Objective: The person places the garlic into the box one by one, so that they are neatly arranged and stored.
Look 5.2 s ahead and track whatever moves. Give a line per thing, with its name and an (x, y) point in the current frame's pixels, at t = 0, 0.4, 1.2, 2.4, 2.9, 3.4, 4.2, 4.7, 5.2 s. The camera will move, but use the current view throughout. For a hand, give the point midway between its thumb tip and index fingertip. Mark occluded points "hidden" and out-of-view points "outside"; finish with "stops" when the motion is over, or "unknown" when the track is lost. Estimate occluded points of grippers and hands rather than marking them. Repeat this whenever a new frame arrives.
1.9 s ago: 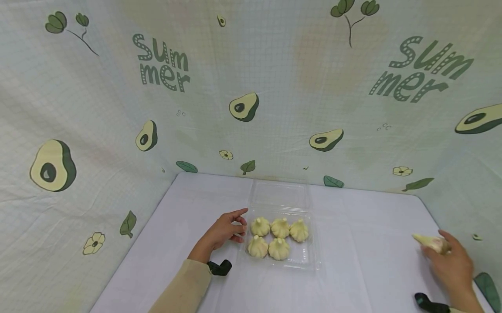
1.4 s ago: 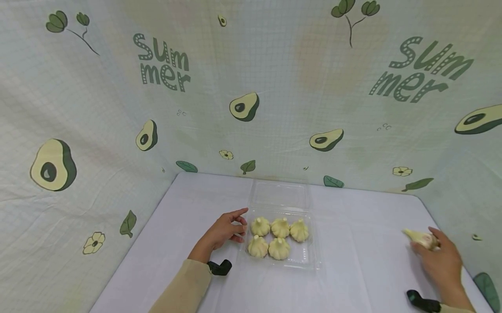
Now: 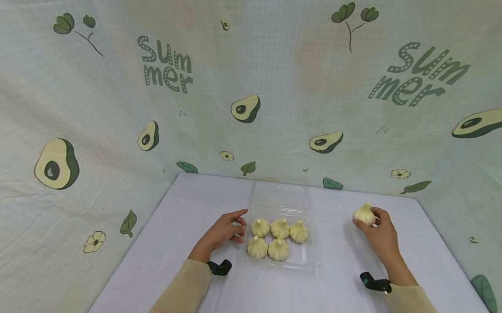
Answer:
white garlic bulb: (365, 216) (355, 213) (339, 215) (324, 221) (314, 230) (304, 240) (299, 252) stops
right hand: (370, 217) (357, 214) (345, 212) (331, 219) (320, 227) (309, 238) (302, 250) (301, 252) (309, 234)

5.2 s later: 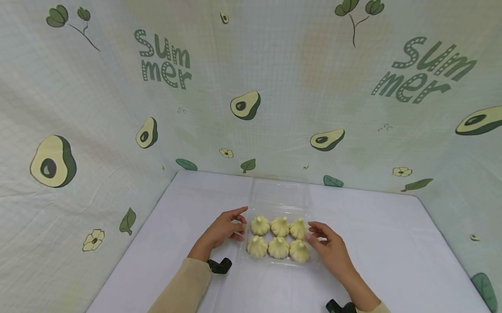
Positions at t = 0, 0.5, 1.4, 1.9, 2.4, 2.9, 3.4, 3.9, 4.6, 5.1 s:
right hand: (310, 232) (317, 226) stops

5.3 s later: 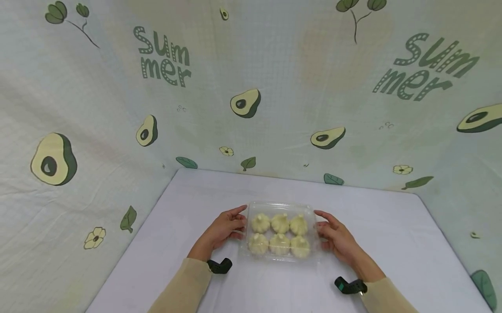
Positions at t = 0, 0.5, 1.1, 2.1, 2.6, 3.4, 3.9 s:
clear plastic clamshell box: (280, 232) (279, 234) (277, 226) (276, 223) (277, 222) stops
left hand: (248, 216) (246, 217) (244, 211) (243, 229) (245, 244) (245, 242) (247, 239)
right hand: (319, 223) (320, 233) (317, 248) (312, 254) (312, 254) (310, 253) (311, 250)

